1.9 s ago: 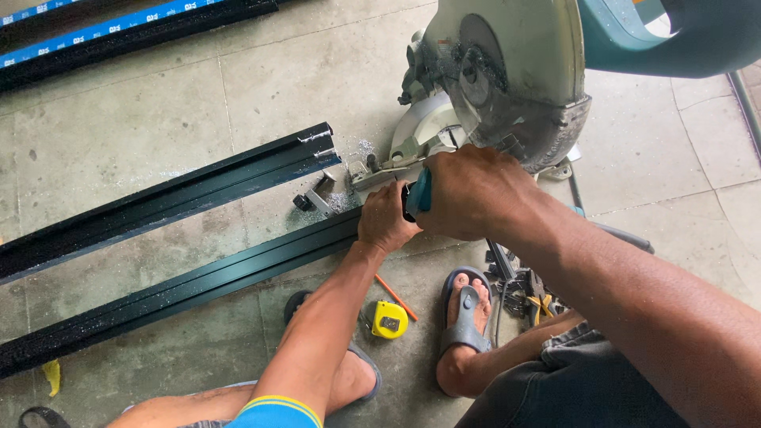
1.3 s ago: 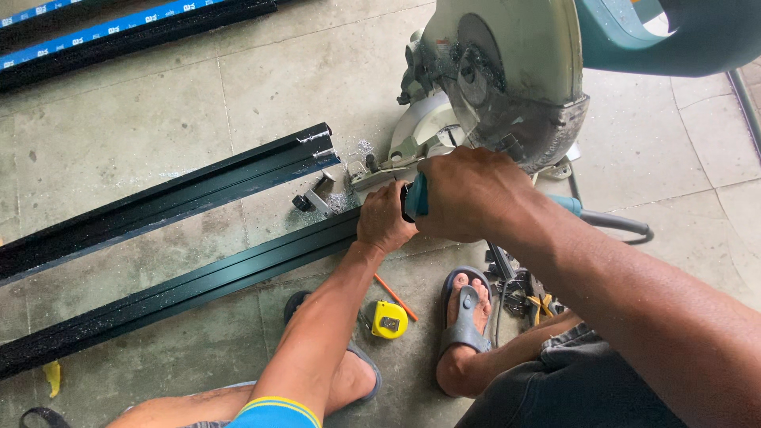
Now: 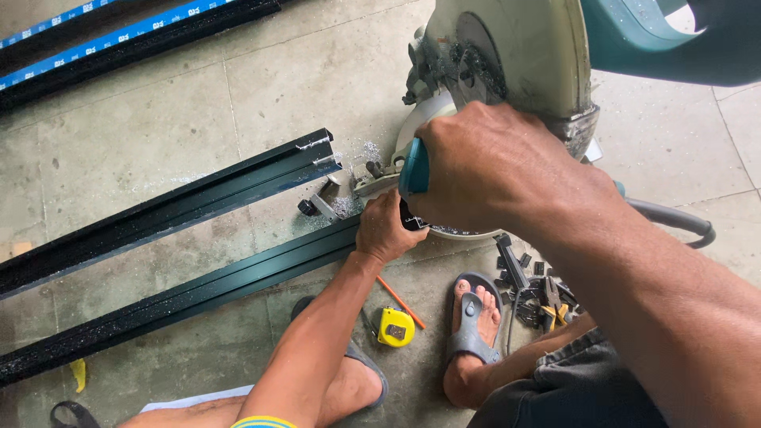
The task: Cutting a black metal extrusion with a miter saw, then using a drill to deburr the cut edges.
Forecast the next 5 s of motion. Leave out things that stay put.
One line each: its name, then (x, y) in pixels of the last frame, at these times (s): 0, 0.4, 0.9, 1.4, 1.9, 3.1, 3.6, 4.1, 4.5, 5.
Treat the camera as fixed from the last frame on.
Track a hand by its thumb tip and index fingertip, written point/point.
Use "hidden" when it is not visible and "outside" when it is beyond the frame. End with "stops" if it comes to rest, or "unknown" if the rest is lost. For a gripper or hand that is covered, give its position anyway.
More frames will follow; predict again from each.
teal corded electric drill: (416, 169) (405, 176) (390, 172) (386, 174) (391, 174) (396, 178) (396, 180) (396, 180) (406, 179) (461, 213)
long black metal extrusion: (200, 294) (198, 295) (221, 293) (220, 295) (219, 295) (214, 295) (214, 298) (213, 298) (211, 299) (182, 318)
left hand: (426, 229)/(405, 188) (426, 230)/(403, 194) (422, 226)/(411, 213) (434, 230)/(413, 181) (431, 225)/(414, 217) (428, 227)/(413, 216) (426, 228)/(411, 215) (426, 226)/(410, 215) (424, 233)/(405, 202) (411, 267)/(390, 219)
right hand: (431, 191)/(453, 187) (420, 202)/(442, 190) (414, 191)/(432, 190) (414, 194)/(418, 181) (400, 194)/(417, 187) (405, 197)/(423, 187) (408, 195)/(429, 191) (405, 199)/(425, 191) (419, 210)/(444, 199) (454, 249)/(477, 205)

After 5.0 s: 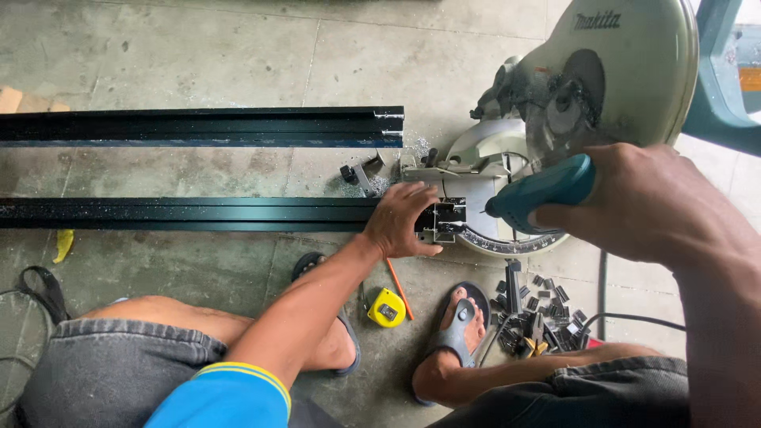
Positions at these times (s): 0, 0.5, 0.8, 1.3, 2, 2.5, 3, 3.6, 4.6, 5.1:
teal corded electric drill: (547, 193) (499, 188) (485, 187) (480, 189) (486, 189) (480, 187) (478, 190) (494, 192) (473, 209) (464, 211)
long black metal extrusion: (226, 214) (220, 216) (229, 217) (234, 216) (235, 215) (233, 215) (236, 217) (247, 216) stops
left hand: (439, 251)/(439, 201) (393, 285)/(401, 237) (391, 243)/(375, 197) stops
right hand: (534, 217)/(558, 193) (489, 208)/(503, 194) (480, 206)/(495, 188) (470, 209)/(483, 192) (471, 200)/(489, 193) (466, 201)/(495, 210) (467, 201)/(491, 206) (486, 208)/(502, 186) (463, 228)/(483, 212) (459, 233)/(475, 213)

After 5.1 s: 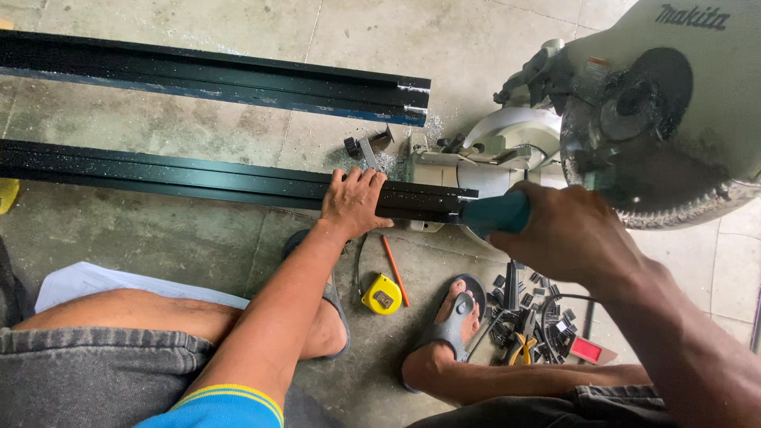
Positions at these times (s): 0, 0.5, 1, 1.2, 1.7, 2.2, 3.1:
teal corded electric drill: (501, 214) (510, 219) (695, 329) (694, 358) (630, 361) (652, 354) hidden
long black metal extrusion: (235, 183) (233, 182) (260, 184) (267, 184) (249, 183) (241, 187) (147, 173)
left hand: (393, 224)/(381, 179) (392, 224)/(381, 178) (394, 223)/(383, 179) (394, 223)/(384, 181) (379, 226)/(372, 179) (363, 220)/(364, 180) (354, 237)/(360, 178)
right hand: (494, 240)/(511, 217) (506, 245)/(519, 219) (704, 343)/(728, 320) (722, 369)/(684, 359) (650, 385)/(631, 377) (600, 334)/(659, 353) (433, 236)/(435, 189)

